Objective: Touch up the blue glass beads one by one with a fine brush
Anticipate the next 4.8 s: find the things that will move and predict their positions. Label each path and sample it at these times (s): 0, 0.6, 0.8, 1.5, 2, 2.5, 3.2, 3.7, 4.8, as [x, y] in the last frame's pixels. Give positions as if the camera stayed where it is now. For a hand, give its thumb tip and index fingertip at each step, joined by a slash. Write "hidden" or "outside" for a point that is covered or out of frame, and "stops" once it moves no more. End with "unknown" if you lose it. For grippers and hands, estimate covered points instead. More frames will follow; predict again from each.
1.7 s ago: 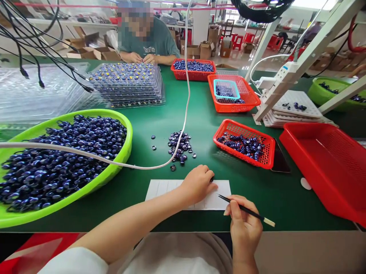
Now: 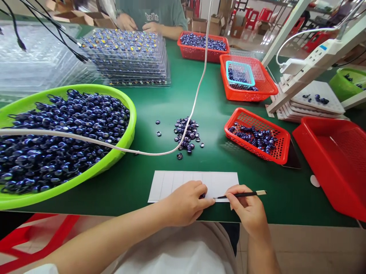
black tweezers with cream end: [241, 195] [241, 197] [241, 197] [241, 196] [241, 196] [266, 203] [261, 201] [253, 201] [249, 206]
single blue glass bead: [202, 196] [203, 196] [202, 196] [202, 196] [202, 196] [205, 184] [221, 182] stops
left hand: [204, 205]/[216, 202] [203, 205]/[216, 202] [203, 204]/[215, 202] [204, 204]/[215, 202] [204, 204]/[215, 202] [205, 188]/[209, 183] [224, 189]/[221, 179] stops
right hand: [228, 194]/[228, 196] [229, 195]/[228, 197] [228, 195]/[227, 196] [230, 194]/[228, 196] [229, 194]/[227, 196] [252, 195]/[253, 196] [249, 193]/[251, 193] [239, 193]/[240, 192] [233, 197]/[234, 194]

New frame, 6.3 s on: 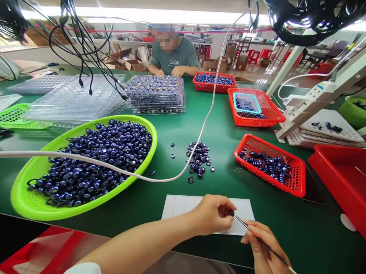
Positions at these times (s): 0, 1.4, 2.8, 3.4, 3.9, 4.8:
black tweezers with cream end: [264, 244] [267, 250] [254, 254] [266, 245] [266, 241] [268, 240]
left hand: [230, 222]/[237, 213] [231, 216]/[235, 210] stops
right hand: [249, 235]/[247, 232] [249, 238]/[248, 233] [243, 238]/[238, 230] [248, 234]/[251, 226] [249, 231]/[248, 225] [251, 230]/[252, 224]

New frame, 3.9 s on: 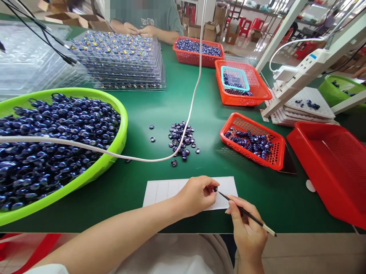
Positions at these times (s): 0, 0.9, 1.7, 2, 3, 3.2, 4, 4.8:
black tweezers with cream end: [246, 212] [249, 212] [244, 221] [241, 227] [248, 224] stops
right hand: [232, 205]/[232, 201] [234, 205]/[235, 200] [229, 209]/[230, 206] [228, 213]/[230, 210] stops

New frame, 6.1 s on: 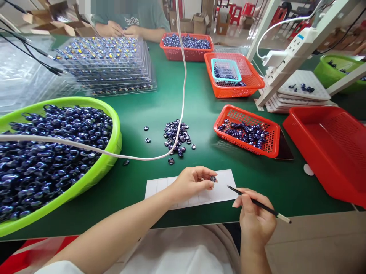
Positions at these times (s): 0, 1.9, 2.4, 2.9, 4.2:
black tweezers with cream end: [259, 204] hidden hidden hidden [249, 205]
left hand: [216, 186]/[217, 177] [167, 157]/[154, 140] [176, 152]/[156, 136] [189, 130]/[181, 117] [265, 145]/[261, 131]

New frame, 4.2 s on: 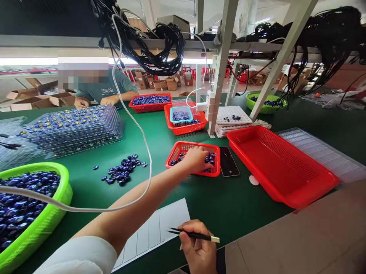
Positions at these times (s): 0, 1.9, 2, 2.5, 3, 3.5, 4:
black tweezers with cream end: [193, 234] [191, 233] [192, 233] [194, 231] [195, 231] [197, 229] [198, 224]
handful of blue glass beads: [209, 158] [210, 157] [211, 159] [204, 147] [178, 192] [179, 195] [165, 203]
left hand: [213, 167]/[210, 155] [210, 168]/[214, 160] [209, 168]/[215, 161] [207, 154]/[208, 151] [180, 198]/[184, 192] [179, 208]/[186, 193] [150, 208]/[161, 192]
right hand: [183, 234]/[182, 232] [180, 234]/[180, 232] [181, 233]/[180, 233] [183, 231]/[182, 229] [183, 234]/[184, 230] [187, 229]/[189, 227] [191, 222]/[193, 222]

